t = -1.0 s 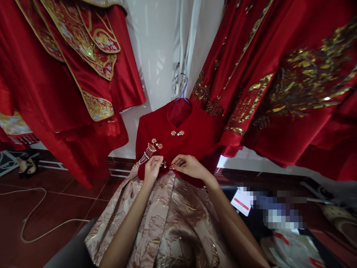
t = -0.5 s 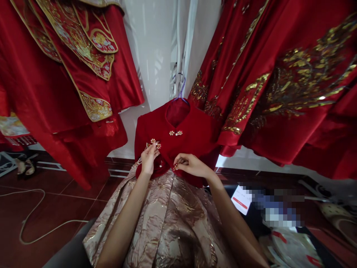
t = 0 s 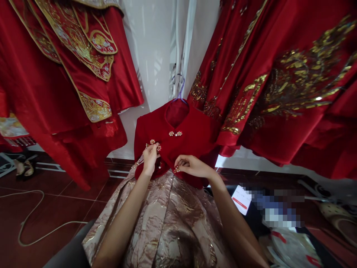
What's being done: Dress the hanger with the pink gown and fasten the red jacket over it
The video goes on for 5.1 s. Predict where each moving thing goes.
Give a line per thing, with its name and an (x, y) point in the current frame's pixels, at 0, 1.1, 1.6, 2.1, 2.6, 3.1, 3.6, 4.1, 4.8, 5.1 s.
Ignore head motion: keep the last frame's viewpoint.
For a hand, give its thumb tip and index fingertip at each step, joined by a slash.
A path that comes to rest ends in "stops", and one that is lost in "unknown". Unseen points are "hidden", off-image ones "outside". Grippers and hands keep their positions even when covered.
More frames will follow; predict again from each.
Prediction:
red velvet jacket: (177, 145) (177, 151) (179, 121) (178, 121) (185, 139) (194, 161) stops
pink brocade gown: (165, 220) (165, 220) (165, 220) (165, 220) (168, 198) (168, 196) (165, 202) (166, 205) (167, 206) (167, 202)
left hand: (158, 143)/(161, 145) (168, 125)/(170, 117) (145, 120)/(145, 107) (142, 115)/(139, 112) unknown
right hand: (179, 169)/(176, 168) (180, 112)/(175, 112) (189, 126)/(204, 117) (197, 119)/(209, 118) (209, 120)/(208, 124) (211, 118)/(211, 118) (219, 140)/(219, 141) (226, 139)/(225, 140) (205, 114)/(205, 115) (206, 114)/(206, 115)

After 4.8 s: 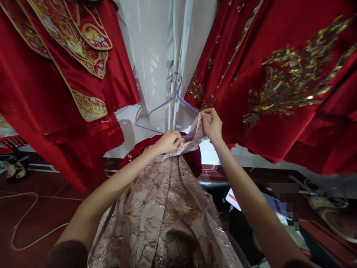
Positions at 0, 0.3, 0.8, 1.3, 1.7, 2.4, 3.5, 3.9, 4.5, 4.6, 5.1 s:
red velvet jacket: (146, 146) (146, 146) (146, 146) (146, 146) (146, 146) (130, 158) (157, 133) (157, 127) (173, 124) (174, 125) (177, 139)
left hand: (184, 139)/(182, 144) (155, 123)/(157, 124) (130, 123)/(132, 124) (127, 124)/(131, 125) (135, 113)/(138, 115) (131, 148)/(132, 143) (164, 109)/(160, 112) (155, 112)/(149, 115) (157, 116)/(153, 119) (157, 116)/(153, 119) (160, 120)/(155, 118)
right hand: (202, 112)/(202, 114) (203, 113)/(203, 114) (203, 112)/(204, 112) (203, 112)/(204, 113) (202, 113)/(203, 113) (202, 114)/(203, 114) (193, 116)/(198, 121) unknown

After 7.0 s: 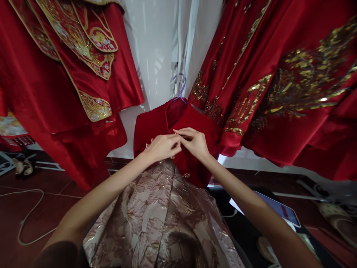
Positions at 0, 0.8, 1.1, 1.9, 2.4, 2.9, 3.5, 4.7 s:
red velvet jacket: (181, 153) (178, 149) (177, 149) (176, 147) (176, 147) (176, 148) (176, 148) (178, 143)
left hand: (178, 144)/(178, 146) (172, 141)/(169, 137) (173, 139)/(170, 136) (173, 138)/(173, 133) (174, 139)/(174, 135) (173, 139)/(174, 134) (173, 139)/(176, 134) (192, 160)/(192, 154)
right hand: (178, 136)/(175, 130) (178, 138)/(179, 135) (178, 137)/(177, 135) (177, 136)/(176, 130) (177, 135)/(175, 130) (176, 137)/(176, 130) (177, 136)/(176, 130) (193, 142)/(196, 140)

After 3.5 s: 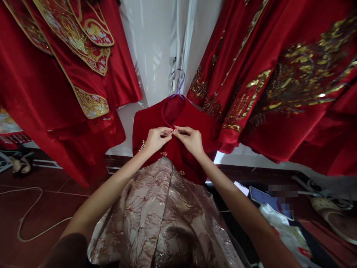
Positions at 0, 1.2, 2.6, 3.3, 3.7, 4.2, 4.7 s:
red velvet jacket: (175, 145) (176, 141) (176, 139) stops
left hand: (172, 136)/(174, 131) (190, 157)/(191, 151) (149, 143)/(146, 139) (156, 143)/(153, 138) (154, 142)/(153, 138) stops
right hand: (175, 134)/(175, 127) (191, 139)/(195, 137) (171, 148)/(171, 147) (162, 140)/(161, 139) (157, 141)/(159, 139) stops

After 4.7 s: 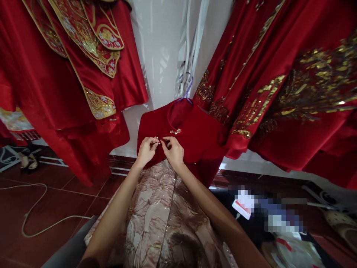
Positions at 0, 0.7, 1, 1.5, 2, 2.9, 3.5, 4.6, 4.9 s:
left hand: (158, 144)/(159, 142) (160, 169)/(157, 154) (157, 163)/(150, 148) (149, 157)/(134, 144) unknown
right hand: (164, 142)/(164, 140) (174, 164)/(173, 162) (173, 165)/(172, 162) (174, 165)/(172, 162) (171, 167)/(172, 162) (181, 167)/(182, 163) (171, 172)/(169, 168) (165, 166)/(160, 158) (165, 166)/(160, 158)

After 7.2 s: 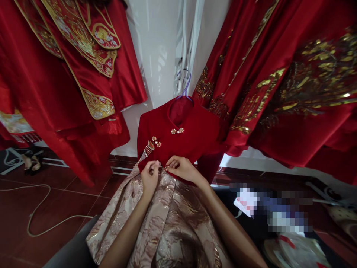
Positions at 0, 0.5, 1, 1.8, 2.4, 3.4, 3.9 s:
red velvet jacket: (180, 143) (179, 144) (181, 145) (183, 145) (183, 144) (183, 118) (178, 122)
left hand: (159, 162)/(159, 163) (159, 144)/(161, 144) (165, 140)/(166, 140) (182, 136)/(182, 134) (182, 135)/(179, 129) (154, 126)/(154, 107) (146, 114)/(146, 115)
right hand: (168, 169)/(167, 166) (175, 170)/(176, 167) (179, 177)/(177, 172) (194, 167)/(192, 164) (195, 126)/(194, 118) (191, 126)/(207, 119) unknown

